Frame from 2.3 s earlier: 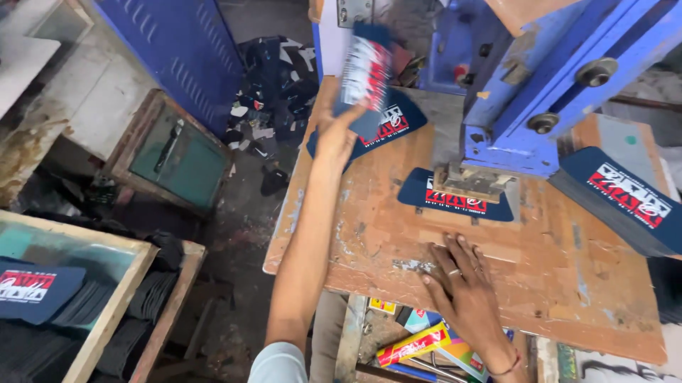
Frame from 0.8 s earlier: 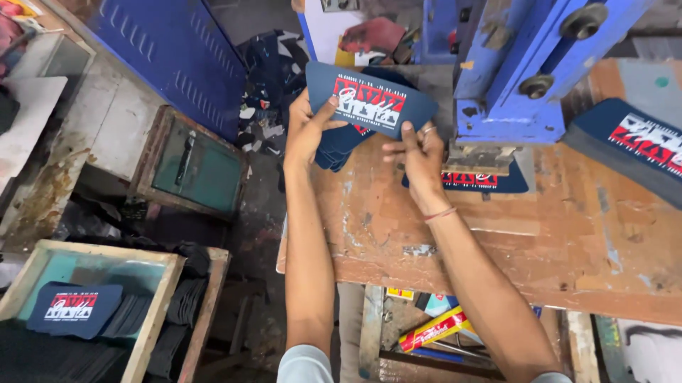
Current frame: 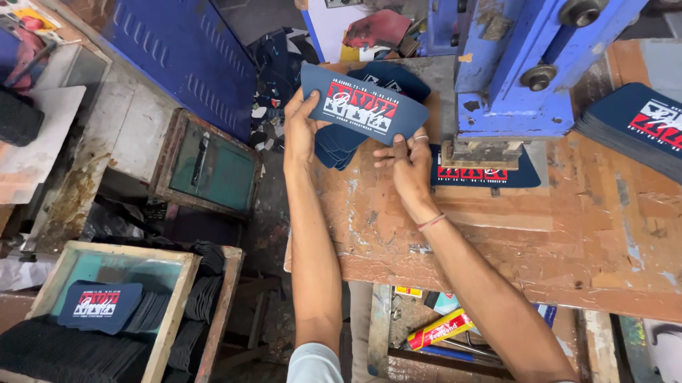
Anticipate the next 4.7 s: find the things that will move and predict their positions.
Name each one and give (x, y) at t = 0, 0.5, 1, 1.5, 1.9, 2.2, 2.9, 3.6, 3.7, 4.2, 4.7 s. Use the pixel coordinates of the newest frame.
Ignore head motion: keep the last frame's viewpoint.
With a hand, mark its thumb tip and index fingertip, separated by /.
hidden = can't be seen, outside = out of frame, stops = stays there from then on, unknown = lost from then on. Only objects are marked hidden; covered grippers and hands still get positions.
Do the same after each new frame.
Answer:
navy printed fabric panel: (362, 105) (362, 104) (361, 104) (362, 105) (362, 105) (360, 105) (361, 105) (362, 106) (362, 106) (363, 107) (363, 125)
navy printed fabric panel: (472, 169) (472, 169) (472, 169) (472, 169) (472, 169) (472, 169) (472, 169) (472, 169) (472, 169) (472, 169) (468, 184)
left hand: (315, 91)/(326, 80) (315, 90)/(328, 80) (315, 91)/(327, 81) (314, 92)/(326, 81) (315, 93)/(326, 81) (314, 92)/(325, 80) (313, 91)/(325, 80) (313, 104)/(322, 77) (312, 101)/(323, 77) (319, 106)/(325, 75) (350, 95)/(345, 74)
right hand: (397, 132)/(399, 120) (398, 128)/(399, 117) (402, 128)/(398, 118) (401, 128)/(398, 118) (401, 128)/(398, 118) (400, 129)/(397, 119) (400, 130)/(398, 118) (401, 129)/(398, 119) (401, 130)/(398, 119) (403, 130)/(399, 121) (514, 223)/(511, 206)

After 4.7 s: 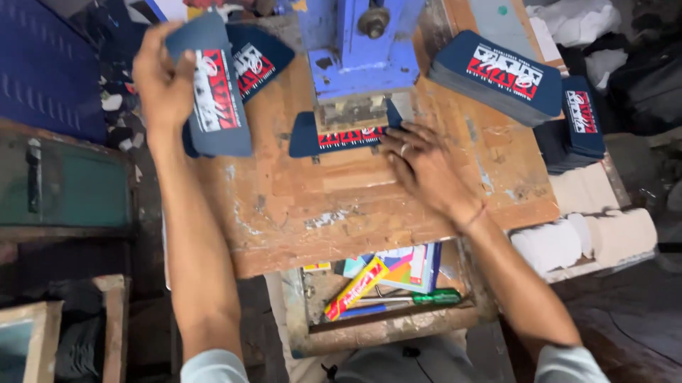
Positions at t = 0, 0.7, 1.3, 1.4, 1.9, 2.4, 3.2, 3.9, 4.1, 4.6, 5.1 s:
navy printed fabric panel: (211, 87) (194, 98) stops
navy printed fabric panel: (347, 131) (385, 97) (391, 97) (391, 97) (391, 97) (391, 97) (391, 97) (391, 97) (391, 97) (341, 125) (335, 128)
left hand: (193, 55)/(177, 29) (351, 166)/(335, 146) (354, 141)/(346, 144) (355, 141)/(345, 146) (354, 139)/(344, 144) (354, 141)/(343, 148) (356, 139)/(345, 148) (364, 173)/(361, 147) (365, 178)/(362, 145) (333, 197)/(343, 172) (269, 141)/(283, 128)
right hand: (391, 159)/(384, 143) (378, 156)/(368, 143) (378, 153)/(368, 141) (377, 154)/(368, 143) (379, 153)/(366, 142) (377, 153)/(365, 142) (380, 154)/(366, 142) (383, 155)/(378, 148) (394, 160)/(374, 138) (382, 163)/(379, 133) (304, 200)/(310, 148)

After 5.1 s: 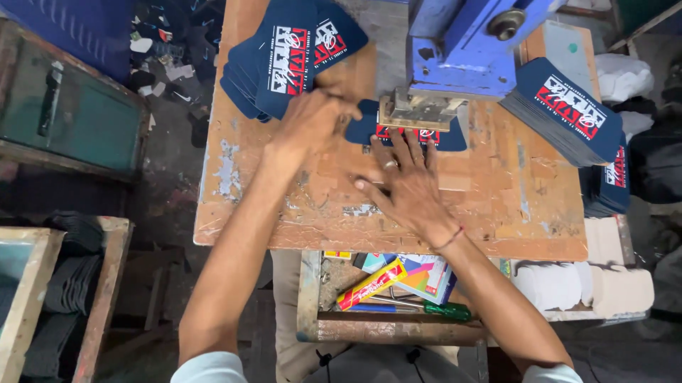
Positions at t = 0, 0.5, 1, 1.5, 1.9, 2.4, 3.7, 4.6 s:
left hand: (338, 122)/(355, 114) (324, 103)/(341, 88) (304, 89)/(286, 21) (367, 143)/(374, 90) (357, 153)/(369, 108) stops
right hand: (358, 184)/(376, 138) (387, 204)/(395, 164) (406, 232)/(413, 202) (437, 186)/(456, 158) stops

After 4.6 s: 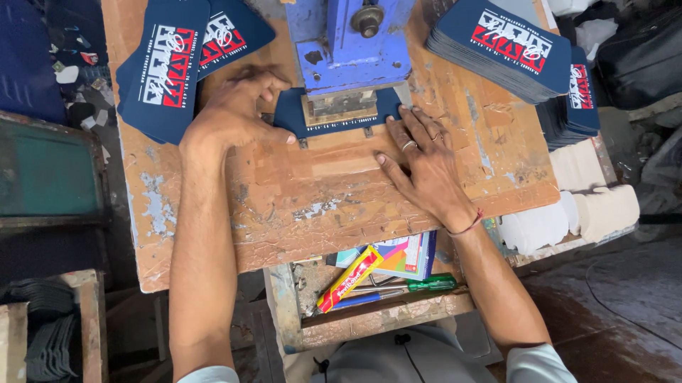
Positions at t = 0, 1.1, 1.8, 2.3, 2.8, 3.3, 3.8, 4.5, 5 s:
navy printed fabric panel: (167, 66) (167, 66) (167, 66) (167, 66) (167, 66) (180, 43) (172, 51) (171, 56) hidden
navy printed fabric panel: (339, 113) (339, 113) (339, 113) (339, 113) (339, 113) (339, 113) (339, 113) (351, 103) (178, 33)
navy printed fabric panel: (510, 43) (510, 43) (510, 43) (510, 43) (510, 43) (510, 43) (427, 165) (422, 170) (357, 105)
left hand: (287, 145)/(286, 91) (367, 135)/(364, 124) (363, 131)/(364, 123) (372, 173)/(362, 127) (233, 124)/(150, 70) (226, 86)/(195, 22) (228, 50)/(196, 8) (306, 85)/(302, 66) (110, 27)/(106, 14)
right hand: (380, 158)/(392, 119) (388, 155)/(394, 122) (386, 155)/(389, 124) (385, 161)/(381, 141) (346, 139)/(366, 155) (470, 132)/(474, 104) (417, 194)/(429, 160) (392, 212)/(402, 168) (315, 172)/(316, 119)

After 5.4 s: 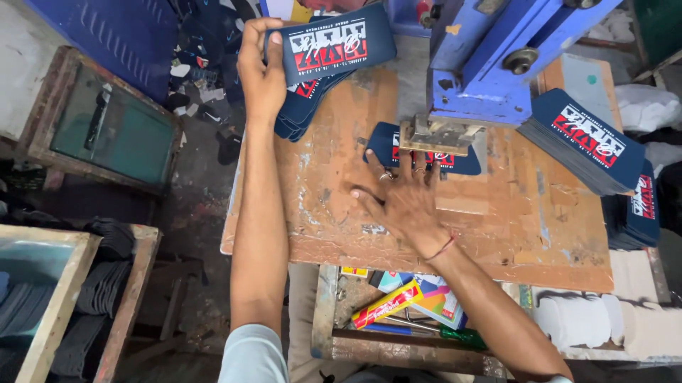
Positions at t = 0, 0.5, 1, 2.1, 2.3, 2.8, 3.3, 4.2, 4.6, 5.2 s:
navy printed fabric panel: (328, 47) (328, 46) (320, 49) (301, 72) (301, 72) hidden hidden hidden hidden hidden
navy printed fabric panel: (423, 150) (422, 152) (422, 152) (430, 142) (377, 76) (330, 54) (330, 63) (310, 67) (310, 67) hidden
navy printed fabric panel: (588, 137) (588, 137) (587, 137) (481, 218) (503, 184) (423, 153) (428, 154) (426, 158) (400, 102) (342, 60)
navy printed fabric panel: hidden hidden hidden (586, 140) (586, 140) (586, 140) (586, 140) (480, 221) (507, 213) (508, 175)
left hand: (276, 34)/(280, 26) (276, 33)/(279, 26) (267, 37)/(266, 29) (394, 105)/(392, 98) (354, 65)/(363, 57) (282, 36)/(283, 33) (280, 44)/(286, 38) (386, 143)/(388, 130) (378, 91)/(391, 75) (291, 45)/(289, 38)
right hand: (355, 195)/(370, 154) (400, 246)/(406, 205) (548, 187)/(583, 156) (420, 262)/(446, 217) (436, 211)/(469, 175) (362, 199)/(380, 159) (467, 242)/(472, 214) (455, 234)/(466, 213) (444, 244)/(475, 205) (448, 207)/(472, 168)

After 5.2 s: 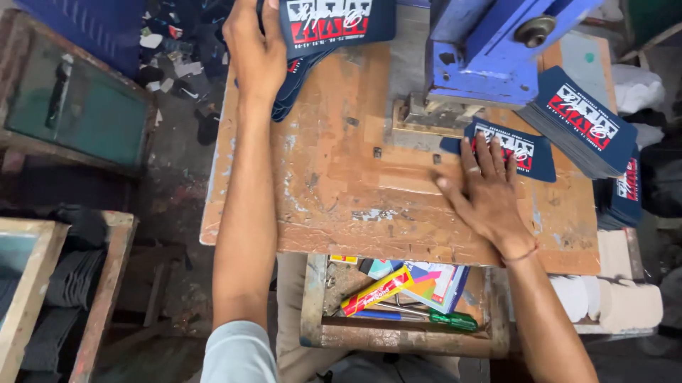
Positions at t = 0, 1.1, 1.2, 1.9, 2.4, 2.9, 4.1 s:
navy printed fabric panel: (328, 18) (318, 10) (319, 10) (286, 26) (286, 26) hidden hidden
navy printed fabric panel: (503, 150) (413, 130) (413, 130) (413, 130) (421, 124) (314, 25) (323, 31)
navy printed fabric panel: (584, 116) (584, 116) (584, 116) (476, 201) (470, 202) (421, 131) (414, 133)
navy printed fabric panel: hidden hidden hidden (586, 116) (586, 116) (586, 116) (488, 205)
left hand: outside outside outside (371, 90)/(374, 72) (377, 98)/(386, 84) (354, 100)/(321, 4) (332, 57)/(314, 10)
right hand: (438, 183)/(464, 143) (408, 243)/(412, 200) (425, 247)/(427, 207) (466, 228)/(481, 202) (419, 254)/(434, 208) (370, 181)/(386, 135) (473, 223)/(486, 192)

